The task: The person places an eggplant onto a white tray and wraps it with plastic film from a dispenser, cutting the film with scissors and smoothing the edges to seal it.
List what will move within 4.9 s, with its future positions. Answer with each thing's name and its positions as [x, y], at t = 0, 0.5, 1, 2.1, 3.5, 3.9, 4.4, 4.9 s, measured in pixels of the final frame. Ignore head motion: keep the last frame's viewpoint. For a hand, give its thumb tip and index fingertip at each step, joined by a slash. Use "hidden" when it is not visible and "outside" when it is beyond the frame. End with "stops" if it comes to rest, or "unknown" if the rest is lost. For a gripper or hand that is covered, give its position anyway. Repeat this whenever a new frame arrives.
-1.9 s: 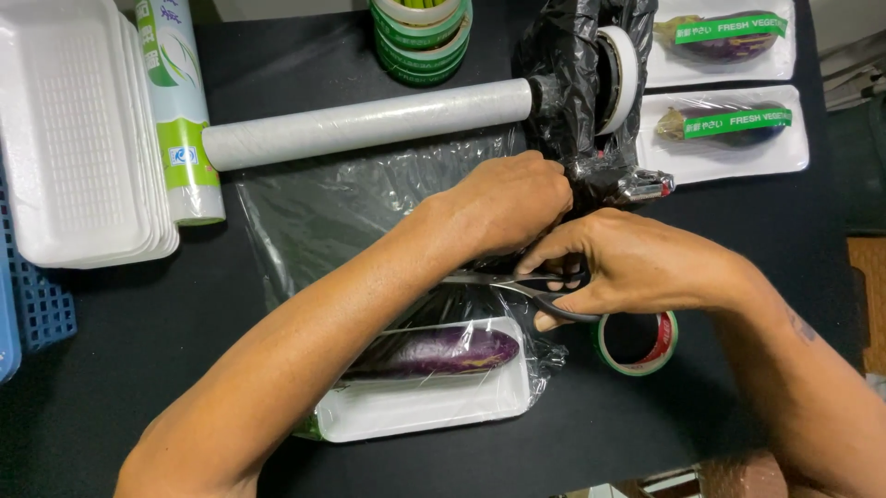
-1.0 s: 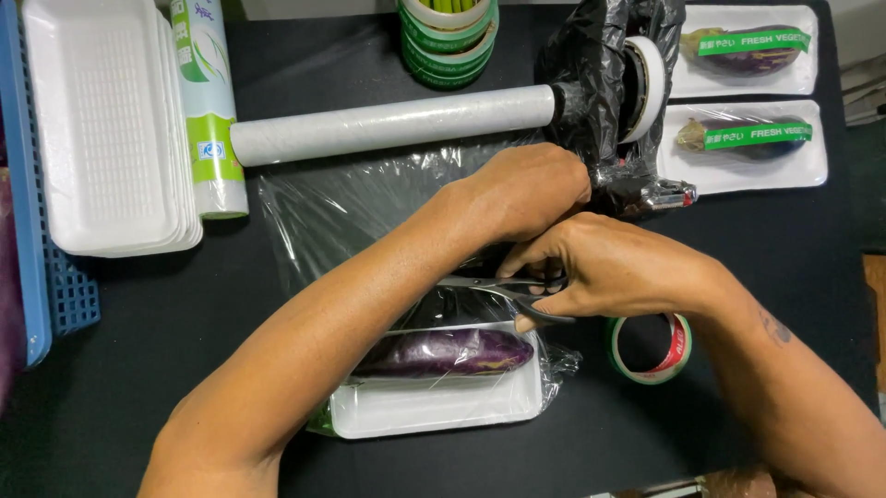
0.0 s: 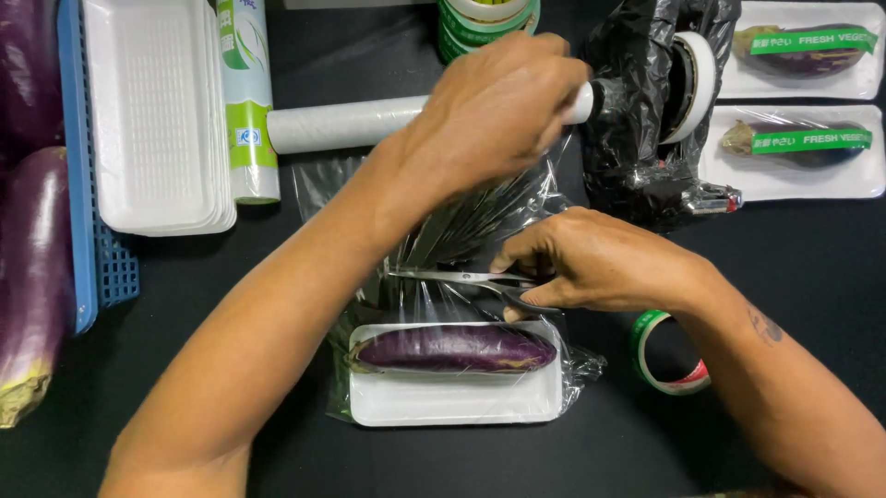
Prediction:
black-handled scissors: [473, 279] [473, 276] [450, 273] [403, 273] [344, 275] [356, 275] [786, 333] [757, 323]
roll of clear plastic film: [429, 118] [443, 95] [454, 90] [455, 88] [456, 85] [446, 80] [429, 86] [430, 91]
left hand: [547, 101]/[547, 108] [465, 126]/[457, 82] [472, 122]/[459, 75] [478, 125]/[465, 70] [477, 120]/[464, 64] [460, 113]/[449, 69] [449, 118]/[447, 66] [429, 120]/[427, 75]
right hand: [503, 321]/[501, 299] [492, 324]/[496, 297] [477, 322]/[473, 288] [421, 318]/[422, 291] [338, 310]/[385, 269] [397, 311]/[381, 261] [769, 390]/[835, 368] [599, 277]/[590, 261]

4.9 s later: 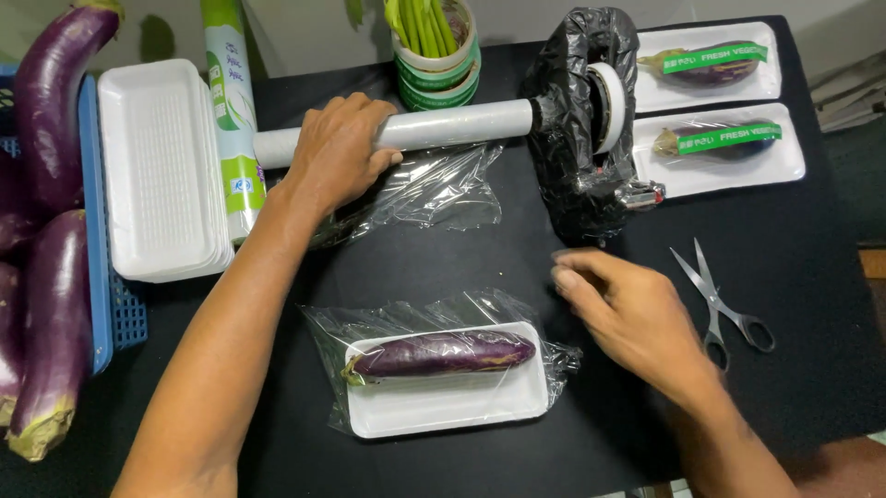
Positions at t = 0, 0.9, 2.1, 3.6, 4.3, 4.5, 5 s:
left hand: [397, 158]/[391, 120] [395, 151]/[395, 117] [304, 251]/[309, 250] [289, 263]/[300, 267] [272, 267]/[276, 263] stops
right hand: [561, 276]/[554, 264] [535, 257]/[537, 277] [535, 256]/[548, 283] [428, 140]/[430, 112] [519, 273]/[529, 279] [507, 273]/[513, 277] [542, 268]/[544, 277]

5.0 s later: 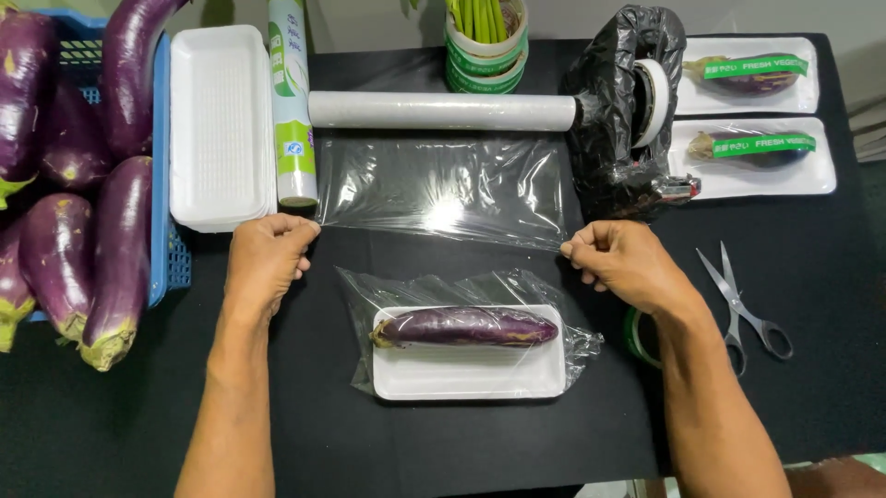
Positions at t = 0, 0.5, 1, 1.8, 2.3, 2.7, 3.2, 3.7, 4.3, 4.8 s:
clear plastic film sheet: [465, 324] [465, 324] [465, 324] [465, 324] [465, 324] [463, 319] [468, 405] [459, 420] [464, 437] [467, 424]
left hand: [314, 231]/[314, 227] [317, 243]/[317, 247] [366, 153]/[370, 142] [405, 123]/[405, 92] [359, 256]/[363, 253] [357, 276]/[367, 264] outside/[371, 465] outside [351, 323]/[348, 313] [356, 309]/[361, 319]
right hand: [571, 253]/[572, 262] [571, 260]/[578, 269] [573, 256]/[575, 267] [565, 233]/[578, 254] [517, 254]/[493, 248] [522, 280]/[529, 289] [587, 470]/[579, 462] outside [585, 355]/[583, 335] [573, 313]/[586, 321]

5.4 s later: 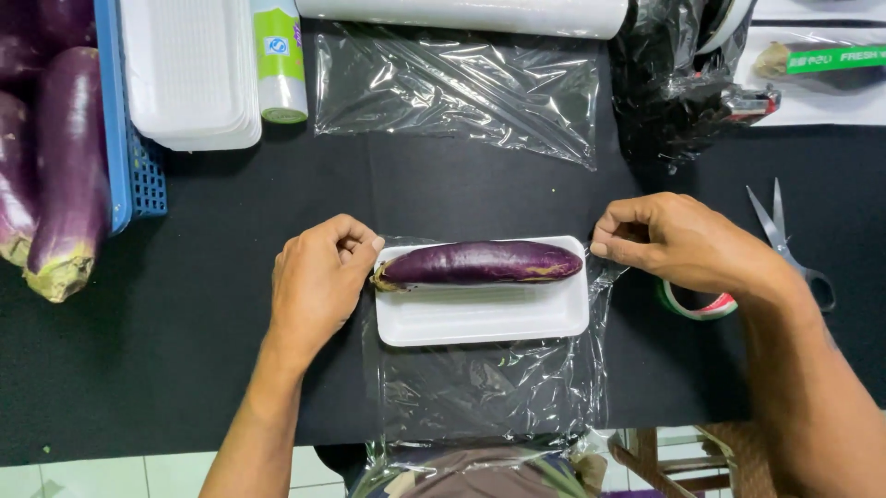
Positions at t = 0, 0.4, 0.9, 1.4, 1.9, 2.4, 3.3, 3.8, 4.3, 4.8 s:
slender purple eggplant: [478, 264] [478, 264] [478, 264] [478, 264] [478, 264] [478, 264] [478, 264] [478, 264] [478, 264] [472, 222]
white foam tray: [482, 292] [470, 273] [469, 256] [469, 256] [472, 259] [472, 259] [472, 259] [472, 259] [472, 259] [477, 254]
clear plastic film sheet: [487, 364] [481, 349] [480, 331] [485, 325] [495, 325] [477, 328] [474, 319] [472, 320] [469, 322] [494, 330]
left hand: [373, 242]/[372, 261] [355, 227]/[358, 238] [354, 207]/[357, 218] [356, 208]/[357, 217] [538, 208]/[538, 184] [599, 201]/[593, 214] [617, 179]/[612, 191] [574, 195]/[594, 186] [595, 172]/[607, 156] [463, 255]/[484, 196]
right hand: [596, 248]/[603, 265] [603, 237]/[618, 256] [598, 210]/[611, 224] [633, 203]/[626, 202] [664, 238]/[651, 230] [594, 389]/[606, 416] [596, 402]/[598, 430] [603, 407]/[611, 439] [626, 407]/[631, 428] [583, 261]/[590, 258]

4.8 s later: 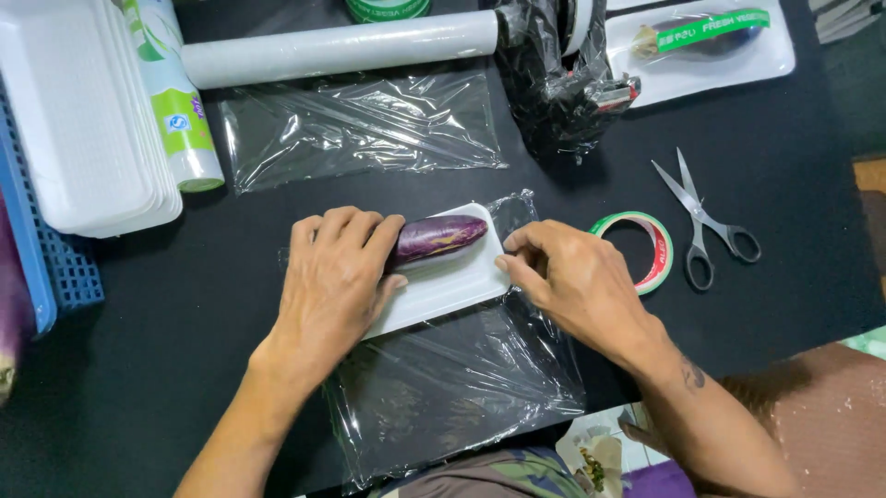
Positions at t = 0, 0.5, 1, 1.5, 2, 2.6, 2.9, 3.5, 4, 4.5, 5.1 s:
slender purple eggplant: [396, 248] [301, 226] [222, 310] [182, 316] stops
white foam tray: [410, 277] [412, 308] [604, 270] [450, 313] [432, 309] stops
clear plastic film sheet: [440, 346] [440, 346] [440, 346] [440, 346] [434, 343] [423, 336] [421, 332] stops
left hand: [396, 280]/[398, 223] [320, 259]/[283, 202] [250, 327]/[191, 289] [298, 308]/[284, 275] [288, 280]/[290, 284] [347, 335]/[364, 333] [365, 354]/[379, 341] [497, 421]/[513, 401] [502, 425]/[517, 403] stops
right hand: [507, 265]/[514, 260] [509, 287]/[522, 294] [698, 282]/[697, 282] [542, 304]/[547, 317] [371, 248]/[343, 235] [316, 235]/[326, 230] [304, 242]/[330, 240] [328, 245]/[333, 247] [419, 213]/[429, 228] [434, 197]/[448, 207] [441, 197]/[459, 202]

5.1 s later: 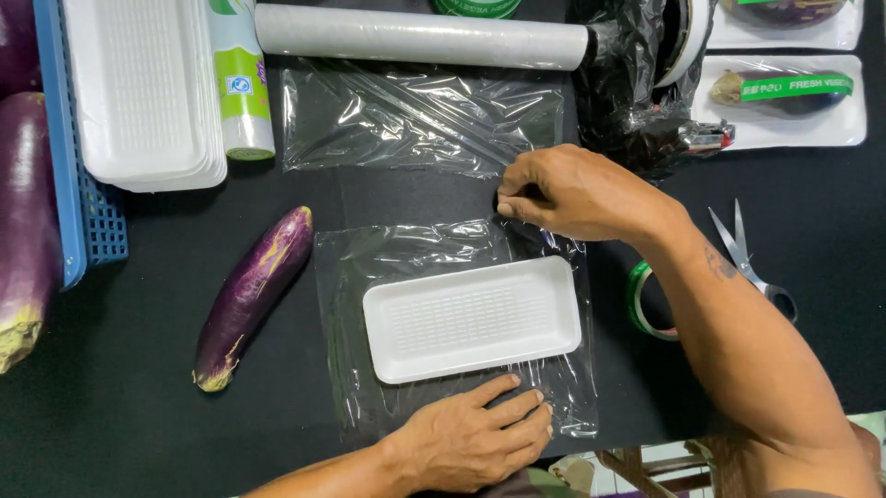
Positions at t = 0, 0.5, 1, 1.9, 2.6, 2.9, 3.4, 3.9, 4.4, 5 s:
white foam tray: [472, 320] [472, 320] [472, 320] [465, 313] [463, 274] [459, 268] stops
left hand: [527, 452]/[545, 432] [515, 442]/[535, 409] [334, 215]/[342, 217] [317, 221]/[326, 231] [319, 215]/[323, 228] [320, 216]/[325, 224] [360, 209]/[359, 205] [349, 211]/[354, 201] [323, 217]/[318, 226] [323, 195]/[326, 193]
right hand: [501, 208]/[516, 216] [498, 201]/[507, 221] [573, 211]/[566, 211] [535, 259]/[534, 245] [539, 227]/[536, 223] [564, 199]/[549, 194] [535, 207]/[528, 196] [537, 189]/[534, 193] [587, 215]/[585, 214] [610, 205]/[607, 185]

